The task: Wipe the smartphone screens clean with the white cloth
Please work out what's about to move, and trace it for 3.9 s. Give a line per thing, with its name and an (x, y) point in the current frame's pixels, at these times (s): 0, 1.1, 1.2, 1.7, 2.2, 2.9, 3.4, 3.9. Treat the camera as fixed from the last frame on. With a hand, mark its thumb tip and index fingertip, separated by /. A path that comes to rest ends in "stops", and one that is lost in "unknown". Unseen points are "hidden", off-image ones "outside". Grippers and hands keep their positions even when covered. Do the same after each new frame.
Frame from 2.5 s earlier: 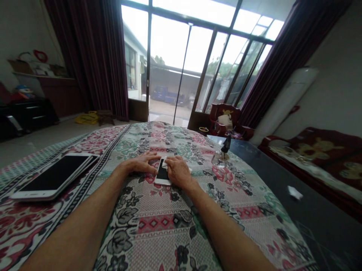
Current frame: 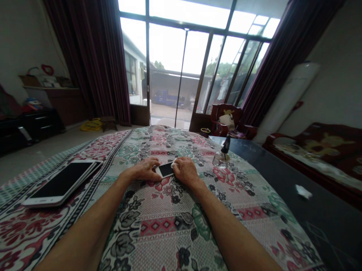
white cloth: (174, 165) (184, 169) (184, 168) (185, 170) (188, 176) stops
left hand: (160, 178)/(162, 170) (160, 177)/(160, 165) (160, 177)/(160, 166) (159, 177)/(159, 164) (159, 177)/(160, 165) (160, 177)/(158, 163) stops
right hand: (175, 165)/(174, 165) (165, 172)/(158, 172) (165, 172)/(157, 173) (168, 174)/(162, 179) (169, 178)/(164, 184) (169, 179)/(163, 185) stops

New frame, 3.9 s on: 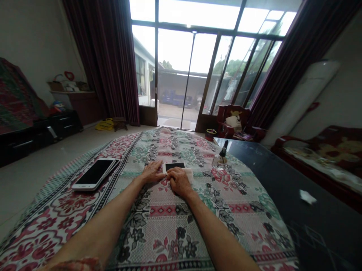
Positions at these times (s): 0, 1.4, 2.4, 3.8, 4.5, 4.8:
white cloth: (189, 174) (202, 177) (201, 177) (193, 176) (195, 171) (196, 172)
right hand: (172, 178)/(167, 180) (185, 170)/(181, 170) (183, 169)/(180, 166) (176, 168)/(173, 167) (179, 163)/(177, 162) (183, 163)/(180, 161)

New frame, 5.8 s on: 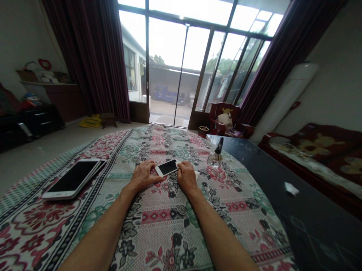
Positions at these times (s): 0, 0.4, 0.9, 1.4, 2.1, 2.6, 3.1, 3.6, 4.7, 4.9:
white cloth: (196, 174) (193, 169) (192, 175) (194, 175) (193, 178) (185, 179) (187, 179) (189, 177) (174, 166) (178, 165)
left hand: (161, 178)/(157, 167) (162, 178)/(160, 165) (162, 178)/(159, 165) (157, 174)/(160, 167) (156, 172)/(160, 167) (155, 170)/(159, 168) (154, 170)/(160, 168) (153, 170)/(160, 168) (162, 182)/(162, 167) (160, 185)/(162, 168)
right hand: (180, 169)/(177, 166) (178, 163)/(174, 161) (172, 173)/(167, 172) (177, 170)/(173, 167) (174, 172)/(171, 170) (165, 178)/(162, 177) (167, 177)/(162, 175) (170, 171)/(165, 169) (175, 168)/(173, 167) (178, 167)/(175, 166)

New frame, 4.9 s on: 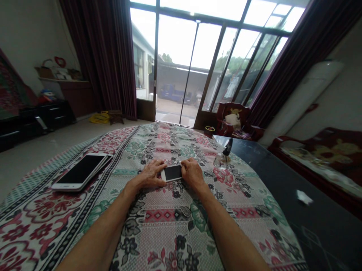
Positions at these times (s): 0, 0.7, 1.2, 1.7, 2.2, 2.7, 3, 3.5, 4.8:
white cloth: (183, 164) (190, 174) (205, 176) (194, 174) (195, 174) (203, 174) (201, 174) (199, 173) (192, 173)
right hand: (183, 166)/(180, 165) (168, 173)/(167, 173) (184, 168)/(181, 168) (173, 172)/(169, 172) (173, 173)/(170, 172) (181, 167)/(179, 167) (180, 169)/(177, 169) (177, 173)/(172, 175) (171, 172)/(165, 170)

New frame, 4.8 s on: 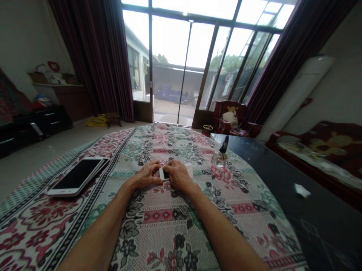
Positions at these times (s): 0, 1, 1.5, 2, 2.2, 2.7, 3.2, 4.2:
right hand: (168, 172)/(163, 170) (164, 174)/(158, 174) (166, 176)/(160, 178) (166, 177)/(161, 180) (167, 177)/(160, 180) (170, 174)/(164, 177) (168, 174)/(163, 175) (175, 168)/(170, 167)

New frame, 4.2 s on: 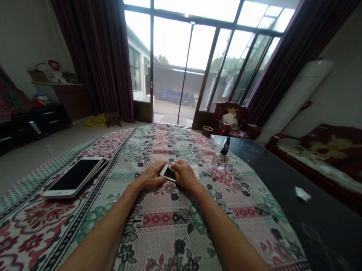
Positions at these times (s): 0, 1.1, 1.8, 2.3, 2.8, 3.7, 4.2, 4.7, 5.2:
small white smartphone: (171, 174) (176, 176) (177, 177) (178, 178) (180, 179) (169, 173) stops
white cloth: (195, 172) (196, 167) (190, 165) (202, 171) (219, 181) (191, 170) (179, 165) (182, 167) (180, 164)
left hand: (163, 179)/(168, 165) (165, 177)/(167, 173) (165, 177)/(168, 170) (166, 178)/(169, 170) (166, 177)/(169, 170) (165, 178)/(165, 164) (165, 178)/(166, 166) (166, 178)/(166, 168) (166, 178)/(165, 170)
right hand: (175, 170)/(170, 169) (177, 166)/(172, 168) (171, 165)/(167, 167) (182, 170)/(177, 171) (194, 178)/(192, 182) (181, 181)/(173, 168) (180, 166)/(175, 167) (185, 170)/(184, 174) (181, 164)/(180, 168)

